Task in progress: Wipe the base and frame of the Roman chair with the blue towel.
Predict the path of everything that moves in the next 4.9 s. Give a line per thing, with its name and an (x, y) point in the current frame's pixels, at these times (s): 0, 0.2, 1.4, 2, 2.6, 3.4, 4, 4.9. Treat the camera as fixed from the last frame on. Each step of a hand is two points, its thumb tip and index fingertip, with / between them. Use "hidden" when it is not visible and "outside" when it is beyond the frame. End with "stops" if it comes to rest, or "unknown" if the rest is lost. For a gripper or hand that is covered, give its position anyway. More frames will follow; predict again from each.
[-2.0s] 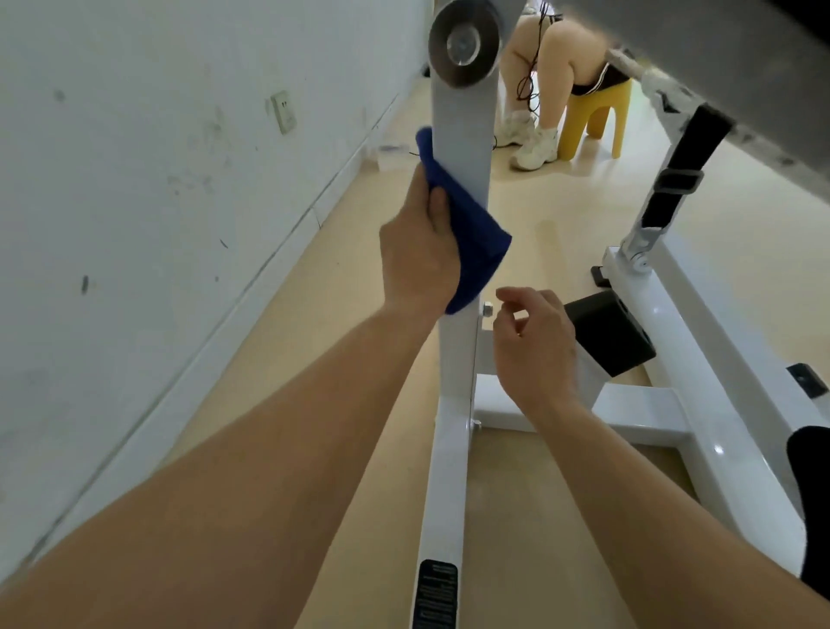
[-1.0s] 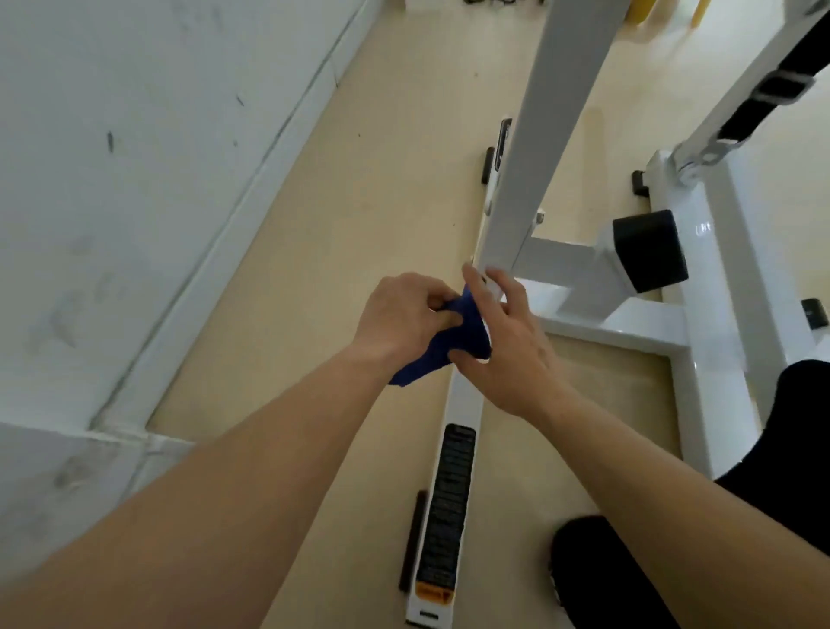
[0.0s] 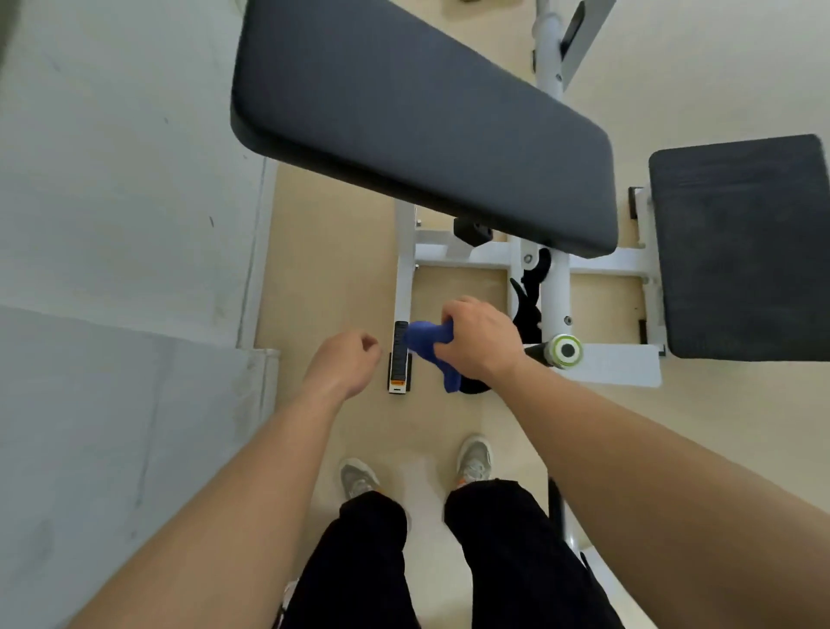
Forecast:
blue towel: (432, 348) (469, 346) outside outside outside outside outside outside
left hand: (375, 343)/(375, 343) (384, 339)/(382, 339) outside outside outside outside/(814, 203) (681, 69)/(662, 87) outside/(820, 133)
right hand: (442, 341)/(446, 331) (485, 340)/(491, 318) outside outside outside outside outside outside/(826, 111)

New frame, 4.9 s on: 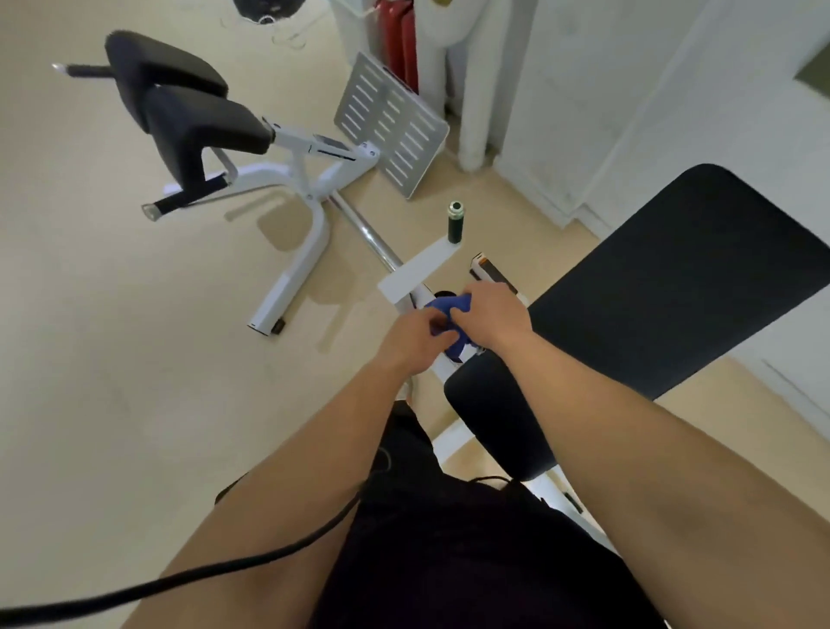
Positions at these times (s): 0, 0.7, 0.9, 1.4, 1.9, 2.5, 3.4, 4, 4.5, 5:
blue towel: (451, 316) (410, 294) (402, 291) (411, 273) (430, 269) (409, 281) (401, 291) (414, 279) (409, 281) (386, 309)
left hand: (454, 334)/(451, 326) (386, 278)/(391, 277) (381, 270)/(385, 269) (402, 247)/(399, 238) (428, 246)/(430, 253) (404, 267)/(405, 271) (389, 282)/(390, 272) (412, 258)/(410, 264) (406, 259)/(405, 263) (376, 299)/(379, 295)
right hand: (457, 312)/(464, 313) (424, 300)/(431, 299) (413, 309)/(418, 309) (439, 279)/(454, 275) (438, 257)/(437, 269) (411, 278)/(416, 283) (402, 287)/(412, 290) (420, 270)/(424, 278) (416, 274)/(417, 280) (388, 306)/(400, 300)

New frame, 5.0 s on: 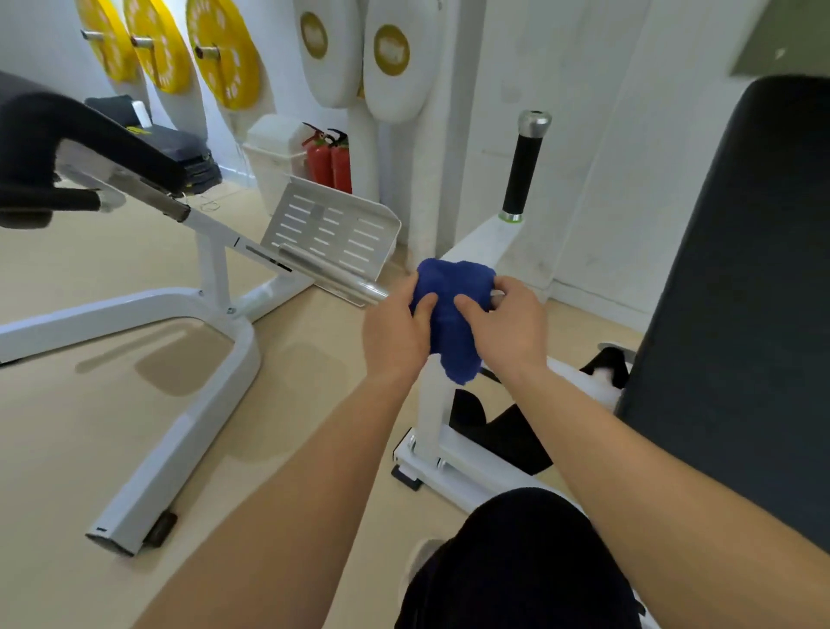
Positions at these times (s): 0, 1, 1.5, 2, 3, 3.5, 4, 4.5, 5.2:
blue towel: (451, 311) (442, 340) (443, 319) (441, 317) (426, 414) (430, 403) (429, 435) (432, 385) (537, 388)
left hand: (428, 294)/(431, 290) (429, 326)/(435, 329) (423, 316)/(436, 314) (426, 307)/(435, 312) (416, 395)/(426, 402) (415, 390)/(428, 393) (412, 433)/(425, 433) (421, 373)/(423, 388) (523, 359)/(528, 347)
right hand: (460, 294)/(477, 285) (450, 346)/(462, 318) (447, 324)/(481, 291) (453, 309)/(481, 286) (439, 403)/(448, 401) (439, 398)/(464, 380) (433, 441)/(456, 425) (449, 367)/(453, 360) (543, 355)/(544, 340)

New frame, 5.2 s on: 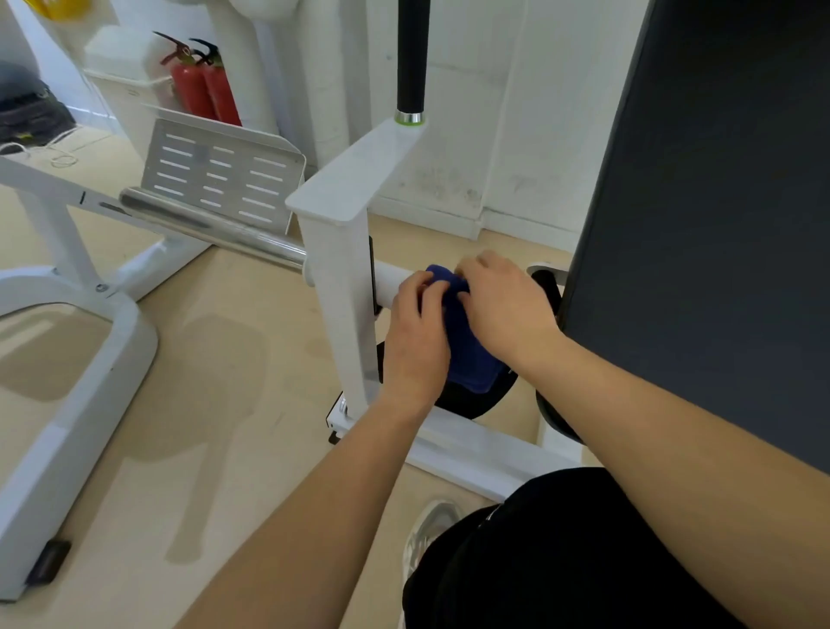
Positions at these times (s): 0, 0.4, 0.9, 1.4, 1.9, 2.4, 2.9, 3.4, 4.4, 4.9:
blue towel: (462, 331) (459, 319) (458, 323) (454, 309) (463, 322) (476, 334) (466, 318) (456, 461) (471, 461) (474, 479)
left hand: (441, 299)/(447, 283) (438, 285)/(442, 273) (436, 292)/(433, 273) (418, 297)/(408, 250) (456, 320)/(464, 281) (476, 328)/(486, 287) (460, 322)/(477, 295) (441, 461)/(445, 447) (459, 458)/(440, 412) (457, 437)/(459, 428)
right hand: (464, 291)/(464, 273) (441, 316)/(464, 286) (440, 313)/(448, 283) (429, 311)/(415, 283) (480, 333)/(492, 282) (489, 335)/(507, 278) (499, 346)/(499, 315) (452, 475)/(464, 439) (491, 461)/(466, 456) (492, 467)/(493, 453)

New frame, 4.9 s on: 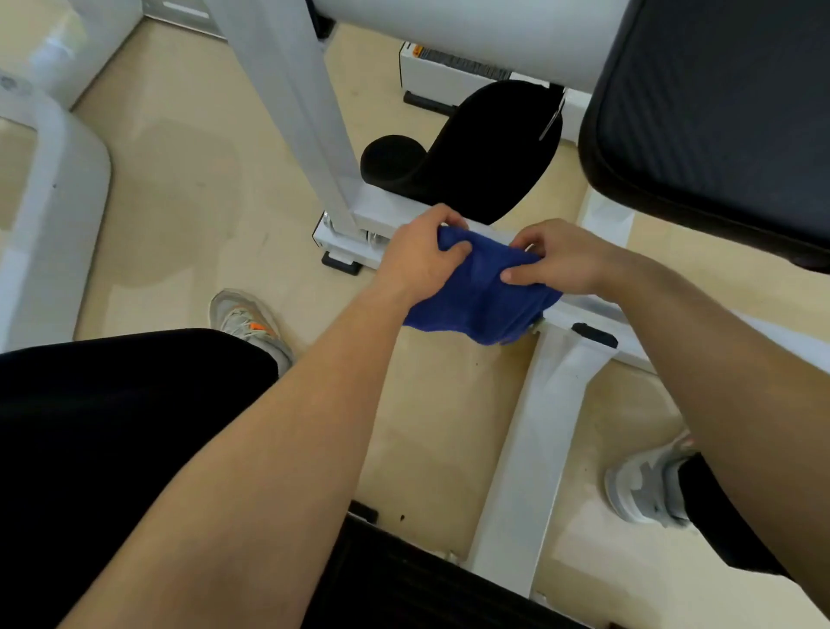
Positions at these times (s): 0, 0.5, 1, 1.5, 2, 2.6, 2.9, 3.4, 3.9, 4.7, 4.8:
blue towel: (480, 291) (494, 255) (427, 221) (460, 235) (475, 237) (540, 259) (594, 283) (674, 312) (662, 307) (756, 338) (794, 349)
left hand: (460, 242)/(463, 230) (469, 247)/(473, 230) (419, 230)/(413, 200) (448, 239)/(449, 204) (468, 257)/(462, 216) (522, 281)/(534, 242) (577, 287)/(587, 249) (656, 314)/(676, 277) (643, 316)/(649, 272) (711, 348)/(749, 310) (748, 358)/(786, 319)
right hand: (503, 276)/(507, 261) (523, 271)/(525, 247) (433, 252)/(448, 203) (472, 264)/(488, 214) (502, 278)/(511, 226) (545, 289)/(570, 247) (613, 310)/(633, 266) (683, 326)/(714, 291) (682, 332)/(699, 290) (766, 368)/(816, 331) (801, 384)/outside

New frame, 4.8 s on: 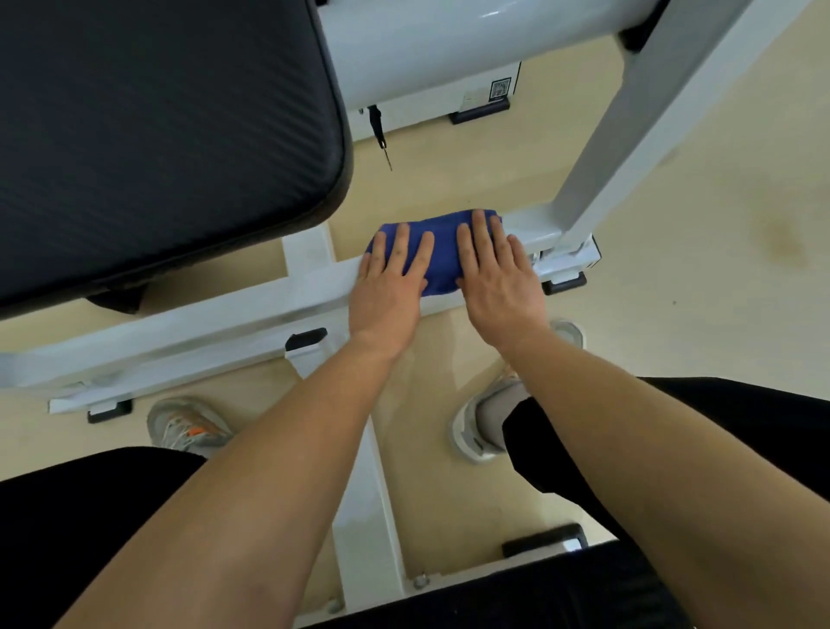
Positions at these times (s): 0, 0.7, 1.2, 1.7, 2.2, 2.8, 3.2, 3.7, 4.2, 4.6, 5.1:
blue towel: (438, 250) (402, 261) (484, 242) (487, 261) (585, 12) (510, 3) (515, 17) (524, 16) (467, 17) (494, 9) (526, 18)
left hand: (419, 277)/(417, 232) (371, 302)/(384, 248) (466, 253)/(468, 227) (444, 263)/(453, 248) (471, 22)/outside outside outside outside (447, 21)/outside outside outside
right hand: (461, 273)/(471, 223) (425, 286)/(428, 236) (510, 254)/(520, 227) (515, 248)/(522, 237) outside outside outside outside outside outside outside

